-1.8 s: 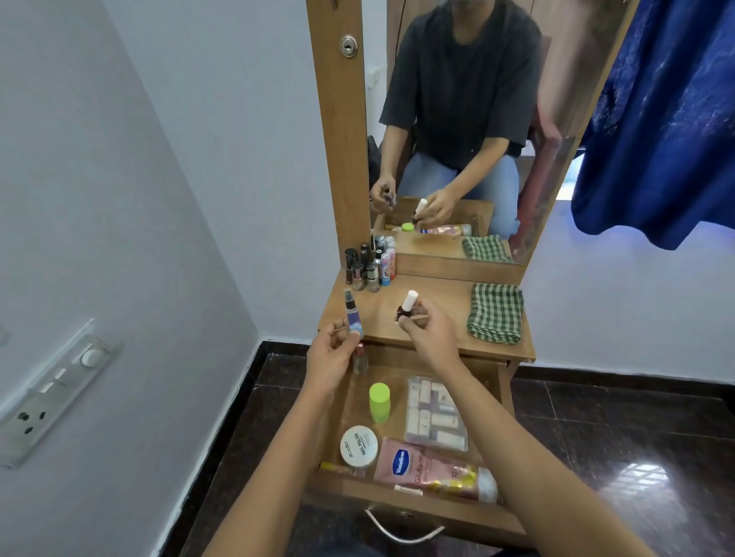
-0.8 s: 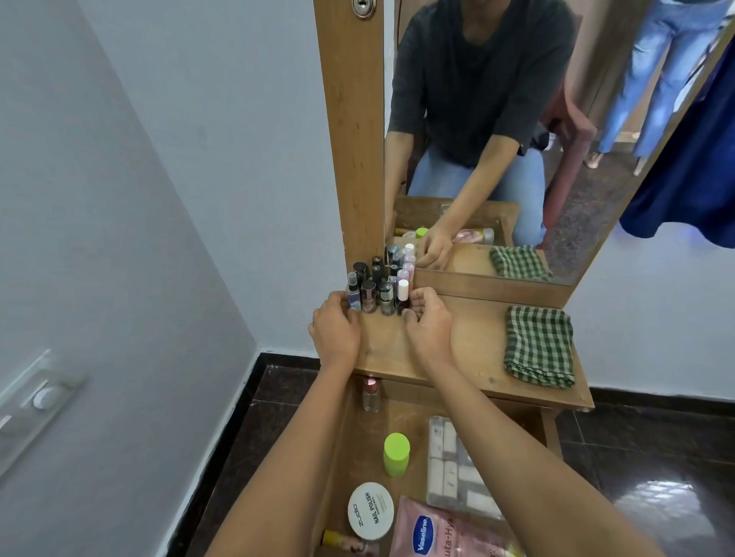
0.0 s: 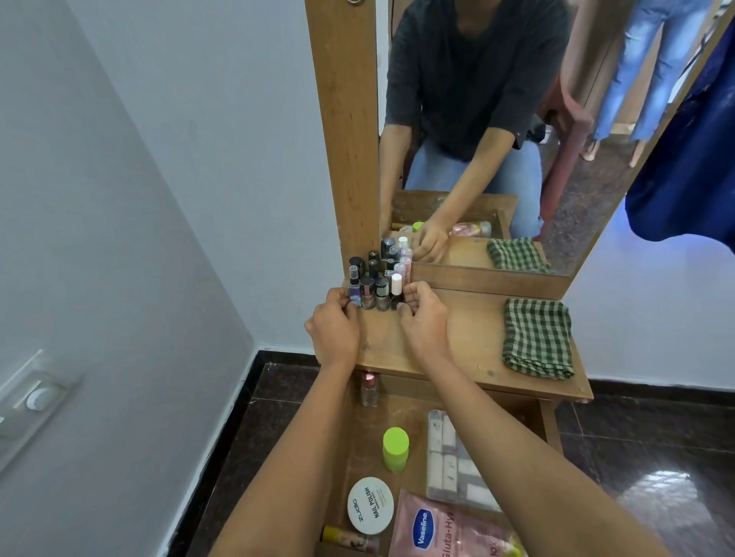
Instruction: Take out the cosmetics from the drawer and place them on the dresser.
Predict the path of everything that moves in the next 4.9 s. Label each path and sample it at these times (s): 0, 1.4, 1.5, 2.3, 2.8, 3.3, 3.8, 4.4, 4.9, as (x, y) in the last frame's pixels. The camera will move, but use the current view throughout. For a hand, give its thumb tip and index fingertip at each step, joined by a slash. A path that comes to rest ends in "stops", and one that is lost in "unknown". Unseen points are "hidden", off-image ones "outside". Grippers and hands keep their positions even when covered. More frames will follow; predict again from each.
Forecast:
lime green bottle: (395, 449) (395, 449) (396, 448) (421, 423) (423, 323) (411, 304) (382, 300) (372, 297) (373, 297)
slim yellow and pink bottle: (349, 539) hidden hidden (365, 459) (354, 337) (359, 305) (350, 299) stops
left hand: (347, 299)/(345, 294) (340, 513)/(346, 491) (339, 516)/(345, 492) (355, 464)/(369, 465) (360, 346)/(356, 337) (363, 316)/(360, 310) (352, 309)/(349, 303) (351, 314)/(348, 301) (345, 350)/(336, 342)
right hand: (403, 306)/(400, 295) (397, 480)/(405, 428) (395, 478)/(400, 426) (409, 438)/(415, 422) (409, 339)/(421, 323) (402, 328)/(414, 309) (376, 325)/(389, 310) (363, 322)/(379, 305) (378, 353)/(390, 345)

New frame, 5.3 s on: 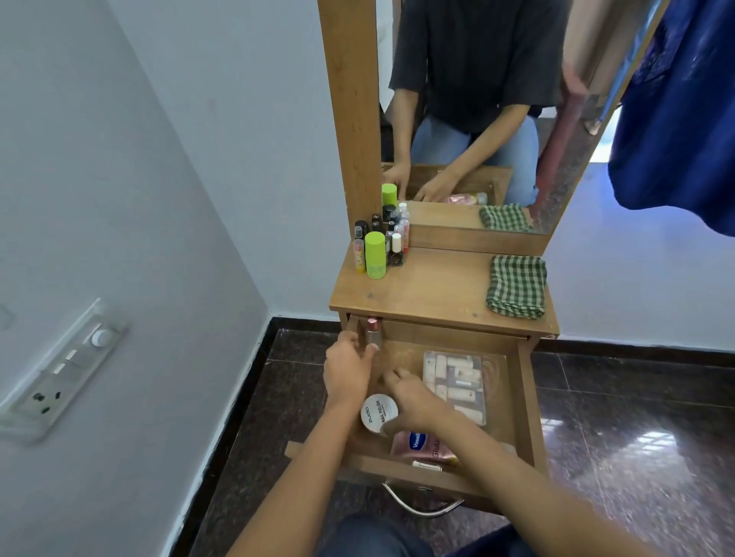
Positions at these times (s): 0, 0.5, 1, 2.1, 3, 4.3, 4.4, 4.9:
clear bottle with metallic pink cap: (373, 333) (375, 328) (368, 329) (400, 255) (398, 256) stops
round white jar: (379, 413) (379, 416) (421, 371) (423, 291) (370, 295) (357, 284) stops
left hand: (373, 342)/(360, 337) (384, 329)/(372, 334) (375, 324)/(367, 333) (409, 263)/(387, 259) (358, 301)/(350, 289) (369, 295)/(342, 277) (374, 299)/(344, 280) (410, 379)/(401, 358)
right hand: (384, 431)/(385, 384) (384, 430)/(377, 383) (413, 391)/(425, 351) (416, 302)/(428, 276) (376, 309)/(378, 289) (394, 273)/(404, 264) (402, 273)/(413, 262) (452, 437)/(450, 421)

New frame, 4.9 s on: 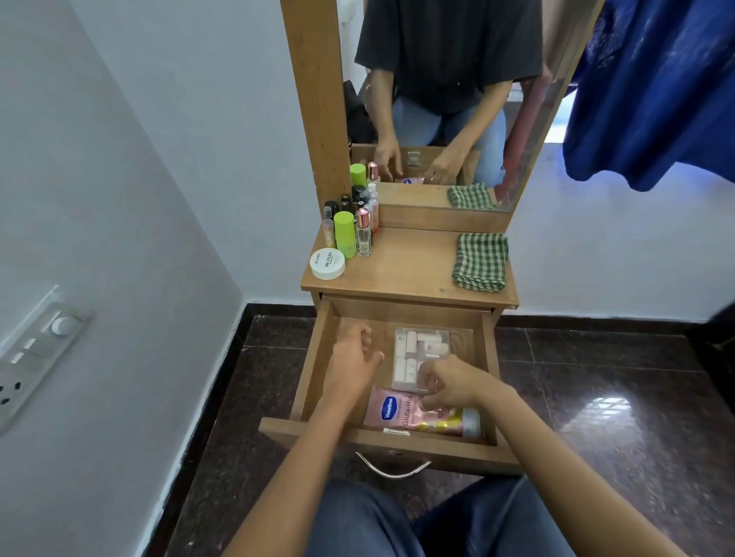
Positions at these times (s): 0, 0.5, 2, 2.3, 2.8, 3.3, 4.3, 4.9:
pink Vaseline tube: (420, 415) (421, 415) (359, 226) stops
clear plastic box of cosmetics: (420, 358) (420, 358) (420, 358) (422, 359) (422, 356) (426, 286) (414, 251) (416, 246)
left hand: (382, 353)/(372, 333) (376, 357)/(363, 335) (377, 359)/(370, 354) (389, 363)/(385, 359) (387, 360)/(398, 376) (374, 343)/(379, 355) (398, 289)/(381, 267) (402, 280)/(384, 260)
right hand: (422, 405)/(420, 390) (429, 425)/(422, 400) (383, 276)/(394, 269) (445, 372)/(452, 364) (439, 373)/(443, 375) (444, 304)/(446, 303) (438, 270)/(437, 260) (440, 265)/(440, 253)

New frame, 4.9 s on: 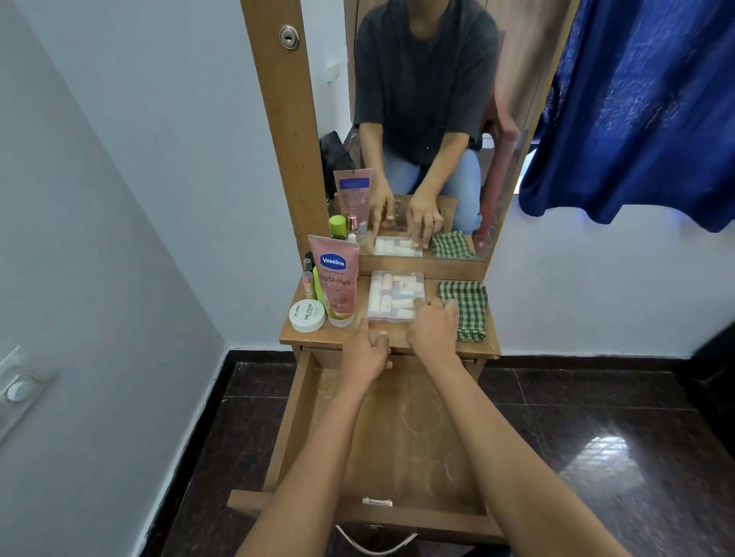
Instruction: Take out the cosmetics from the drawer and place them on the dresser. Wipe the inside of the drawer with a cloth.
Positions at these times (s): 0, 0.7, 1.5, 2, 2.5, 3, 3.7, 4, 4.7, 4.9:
green checkered cloth: (465, 309) (462, 306) (441, 382) (429, 418) (439, 414) (406, 409) (381, 403) (442, 398) (375, 416) (403, 402)
left hand: (382, 332)/(364, 311) (342, 431)/(329, 409) (298, 421)/(302, 399) (302, 426)/(307, 405) stops
right hand: (420, 315)/(420, 302) (467, 337)/(460, 330) (453, 385)/(445, 374) (424, 451)/(425, 421) (422, 432)/(440, 400) (393, 428)/(406, 392) (365, 421)/(378, 383) (425, 417)/(443, 385) (375, 437)/(374, 396) (395, 420)/(397, 385)

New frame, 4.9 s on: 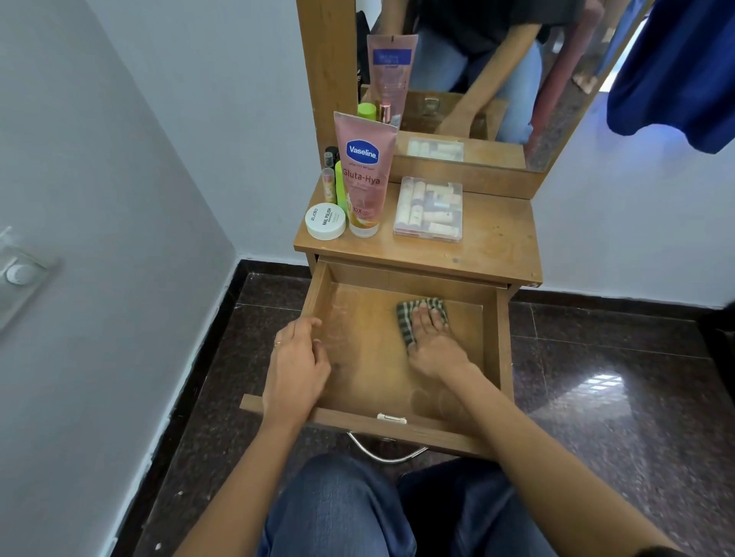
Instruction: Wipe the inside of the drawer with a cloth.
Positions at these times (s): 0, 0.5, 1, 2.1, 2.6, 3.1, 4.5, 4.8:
green checkered cloth: (421, 323) (406, 327) (349, 305) (342, 343) (344, 316) (344, 300) (338, 330) (343, 312)
right hand: (412, 340)/(417, 306) (417, 349)/(398, 315) (355, 325)/(343, 291) (352, 367)/(325, 336) (350, 340)/(328, 307) (351, 321)/(333, 292) (344, 347)/(323, 324) (345, 332)/(329, 307)

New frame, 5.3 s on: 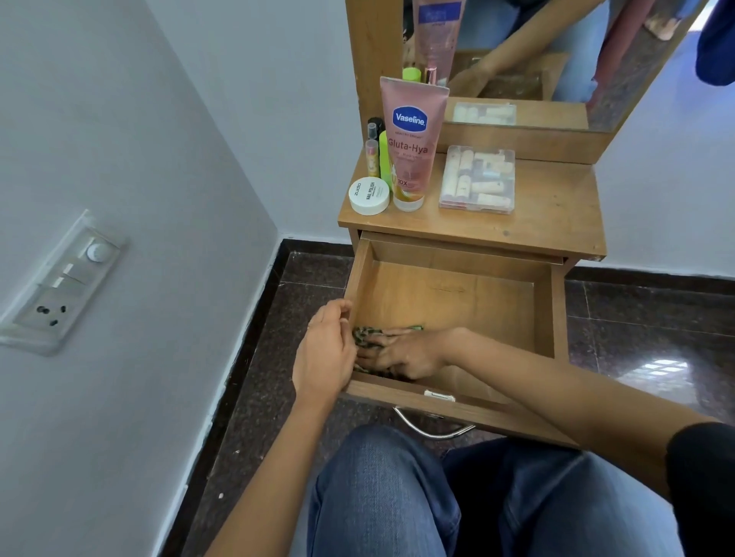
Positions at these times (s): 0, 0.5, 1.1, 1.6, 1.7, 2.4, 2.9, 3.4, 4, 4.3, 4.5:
green checkered cloth: (376, 347) (449, 369) (380, 354) (397, 358) (378, 354) (387, 297) (374, 349) (437, 364) (378, 330) (386, 292) (390, 283)
left hand: (341, 318)/(348, 302) (341, 322)/(347, 304) (335, 323)/(344, 304) (327, 333)/(343, 308) (328, 333)/(344, 307) (331, 332)/(346, 304) (333, 332)/(346, 302) stops
right hand: (395, 365)/(361, 363) (482, 380)/(435, 378) (415, 363)/(364, 361) (439, 367)/(385, 367) (417, 362)/(364, 363) (412, 309)/(369, 292) (401, 360)/(359, 361) (473, 373)/(419, 372) (404, 342)/(360, 328) (409, 307)/(372, 282) (397, 301)/(378, 270)

